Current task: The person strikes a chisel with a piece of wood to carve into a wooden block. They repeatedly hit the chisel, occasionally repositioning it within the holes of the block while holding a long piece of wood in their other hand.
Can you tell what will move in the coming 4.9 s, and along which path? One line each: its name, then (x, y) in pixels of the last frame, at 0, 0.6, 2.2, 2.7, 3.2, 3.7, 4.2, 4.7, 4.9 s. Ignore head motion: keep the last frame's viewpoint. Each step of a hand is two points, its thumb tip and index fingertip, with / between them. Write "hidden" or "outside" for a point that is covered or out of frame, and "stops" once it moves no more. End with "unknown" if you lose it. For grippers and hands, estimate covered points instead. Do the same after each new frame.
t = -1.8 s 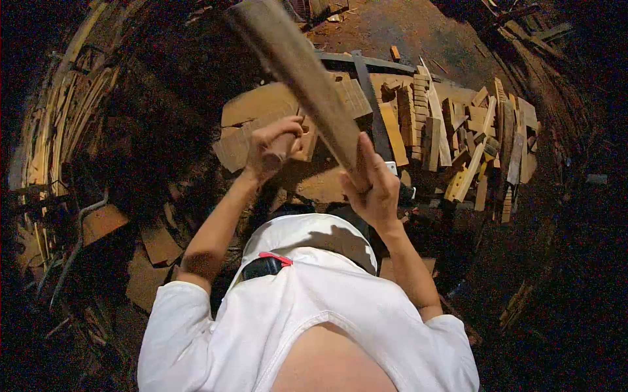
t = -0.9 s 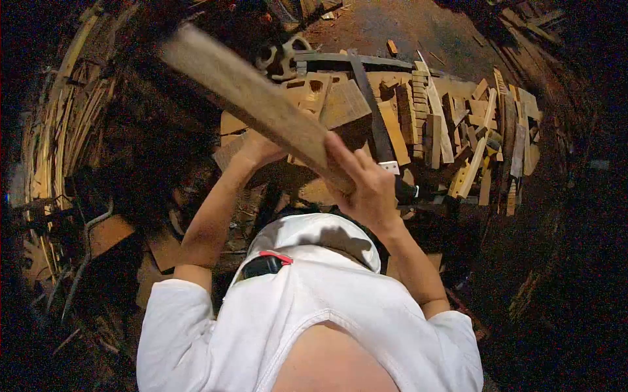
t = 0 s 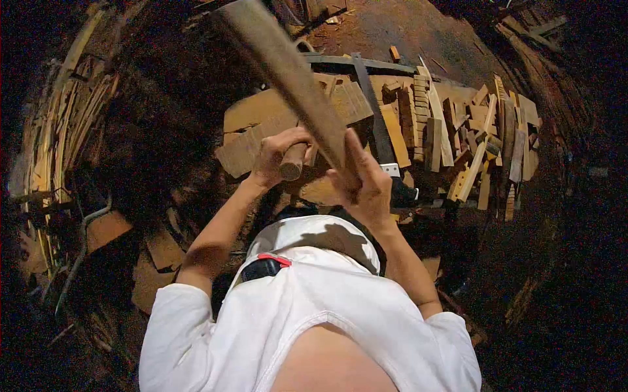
long wooden striking stick: (297, 90) (357, 87) (277, 93) (373, 88) (353, 84) (329, 79) (249, 147) (292, 94) (347, 92)
wooden-handled chisel: (295, 157) (279, 125) (296, 167) (275, 131) (294, 124) (291, 118) (298, 144) (274, 136) (263, 122)
left hand: (306, 156)/(309, 139) (299, 126)/(301, 119) (301, 160)/(306, 147) (298, 129)/(297, 119) (311, 129)/(311, 121) (304, 126)/(307, 116) (308, 149)/(312, 138) (295, 141)/(287, 128) (290, 119)/(286, 109)
right hand: (333, 176)/(347, 134) (360, 171)/(387, 132) (333, 176)/(342, 134) (365, 165)/(394, 127) (357, 164)/(385, 122) (346, 163)/(376, 112) (332, 190)/(316, 159) (335, 176)/(348, 136) (361, 171)/(383, 134)

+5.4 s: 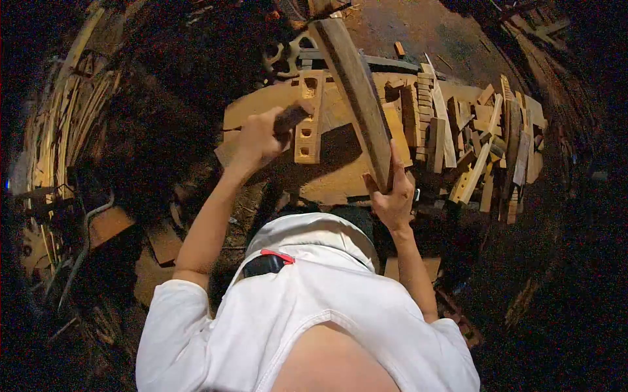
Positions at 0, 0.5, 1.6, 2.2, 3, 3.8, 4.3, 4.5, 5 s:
long wooden striking stick: (360, 101) (370, 106) (357, 118) (366, 128) (375, 140) (406, 150) (388, 135) (390, 134) (380, 125)
wooden-handled chisel: (278, 125) (295, 151) (254, 142) (278, 146) (266, 132) (297, 127) (275, 113) (242, 84) (236, 88)
wooden block with carved holes: (309, 118) (318, 106) (288, 114) (293, 112) (297, 122) (307, 134) (291, 122) (285, 126) (285, 126)
left hand: (292, 131)/(284, 121) (312, 161)/(293, 131) (279, 152)/(273, 137) (287, 153)/(275, 135) (282, 135)/(282, 120) (304, 130)/(306, 126) (295, 113)/(291, 96) (264, 72)/(261, 74) (213, 69)/(226, 66)
right hand: (366, 176)/(394, 138) (373, 176)/(402, 144) (374, 192)/(399, 160) (360, 201)/(391, 173) (369, 205)/(401, 182) (390, 213)/(423, 192) (386, 201)/(417, 178) (389, 198)/(417, 175) (378, 191)/(406, 165)

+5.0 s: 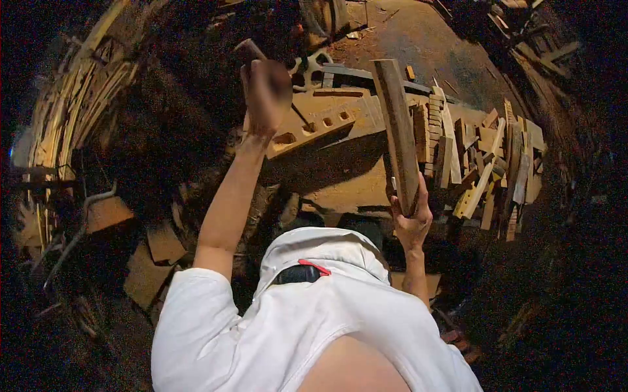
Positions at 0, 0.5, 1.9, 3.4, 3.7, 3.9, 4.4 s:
long wooden striking stick: (399, 135) (402, 129) (399, 121) (411, 86) (411, 99) (406, 101) (393, 92)
wooden-handled chisel: (273, 85) (275, 83) (336, 86) (308, 74) (316, 72) (322, 72) (332, 78)
left hand: (255, 63)/(265, 64) (281, 53)/(283, 62) (353, 80)/(347, 82) (296, 59)/(306, 61) (333, 64)/(329, 65) (339, 64)/(333, 73) (350, 76)/(345, 81)
right hand: (393, 196)/(421, 173) (395, 190)/(422, 168) (397, 179)/(423, 156) (397, 162)/(431, 134) (396, 172)/(427, 145) (396, 172)/(426, 144) (390, 165)/(418, 136)

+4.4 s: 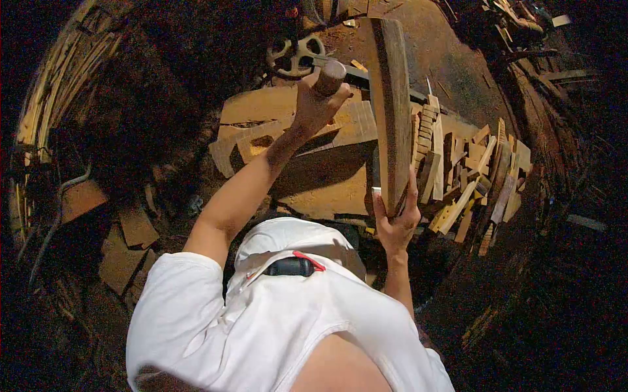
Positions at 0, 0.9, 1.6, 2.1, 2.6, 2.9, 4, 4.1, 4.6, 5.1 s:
long wooden striking stick: (392, 113) (396, 113) (425, 121) (421, 121) (412, 120) (404, 108) (408, 97) (405, 99) (407, 105) (465, 70)
wooden-handled chisel: (326, 86) (352, 142) (274, 81) (277, 104) (275, 100) (317, 107) (283, 85) (283, 86) (306, 89) (347, 119)
left hand: (347, 87)/(340, 91) (386, 147)/(372, 136) (275, 68)/(279, 77) (293, 83)/(281, 85) (292, 75)/(283, 85) (337, 100)/(325, 91) (309, 71)/(305, 84) (308, 72)/(302, 87) (326, 80)/(319, 93) (358, 116)/(352, 106)
right hand: (376, 192)/(411, 166) (376, 192)/(411, 165) (383, 196)/(419, 174) (382, 197)/(419, 176) (378, 198)/(416, 175) (377, 191)/(416, 165) (381, 186)/(419, 161) (379, 189)/(417, 162) (380, 190)/(419, 165) (388, 186)/(439, 161)

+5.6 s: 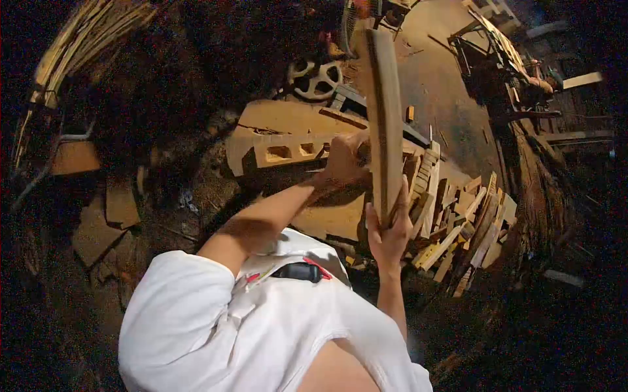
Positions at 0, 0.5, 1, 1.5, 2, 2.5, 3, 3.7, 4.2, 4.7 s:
long wooden striking stick: (386, 125) (400, 137) (403, 132) (424, 121) (380, 113) (408, 119) (346, 112) (410, 143) (398, 134) (399, 126)
wooden-handled chisel: (355, 151) (308, 104) (342, 110) (370, 146) (354, 151) (351, 140) (327, 136) (310, 105) (321, 116) (324, 116)
left hand: (375, 159)/(372, 141) (326, 88)/(321, 100) (355, 110)/(351, 113) (389, 153)/(378, 137) (380, 155)/(373, 139) (362, 142)/(355, 135) (350, 138)/(341, 134) (330, 85)/(325, 98) (343, 105)/(338, 111) (346, 106)/(341, 114)
right hand: (371, 203)/(406, 176) (371, 213)/(406, 190) (374, 208)/(409, 186) (386, 200)/(420, 180) (374, 195)/(414, 171) (370, 192)/(412, 163) (364, 193)/(393, 157) (379, 208)/(414, 187) (372, 203)/(410, 176) (377, 188)/(416, 157)

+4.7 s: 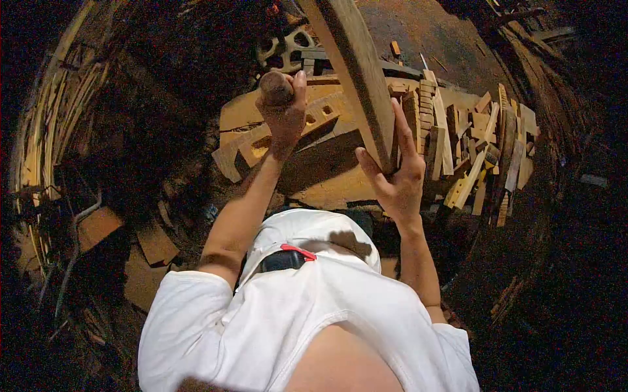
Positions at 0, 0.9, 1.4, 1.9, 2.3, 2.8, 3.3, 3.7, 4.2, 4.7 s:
long wooden striking stick: (357, 73) (349, 73) (351, 74) (300, 82) (282, 82) (368, 84) (369, 85) (368, 79) (316, 68) (289, 77)
wooden-handled chisel: (281, 95) (285, 91) (287, 93) (281, 102) (276, 109) (249, 98) (277, 91) (297, 88) hidden hidden
left hand: (300, 75)/(297, 84) (305, 71)/(302, 85) (307, 75)/(303, 85) (314, 85)/(314, 91) (284, 89)/(283, 94) (239, 67)/(245, 82) (290, 63)/(288, 78) (316, 74)/(312, 84) (326, 84)/(328, 78) (333, 113)/(310, 95)
right hand: (360, 151)/(393, 100) (357, 153)/(386, 106) (360, 155)/(392, 108) (355, 160)/(373, 112) (346, 165)/(359, 113) (367, 168)/(395, 128) (371, 166)/(401, 126) (369, 157)/(399, 113) (359, 158)/(385, 110) (352, 162)/(372, 114)

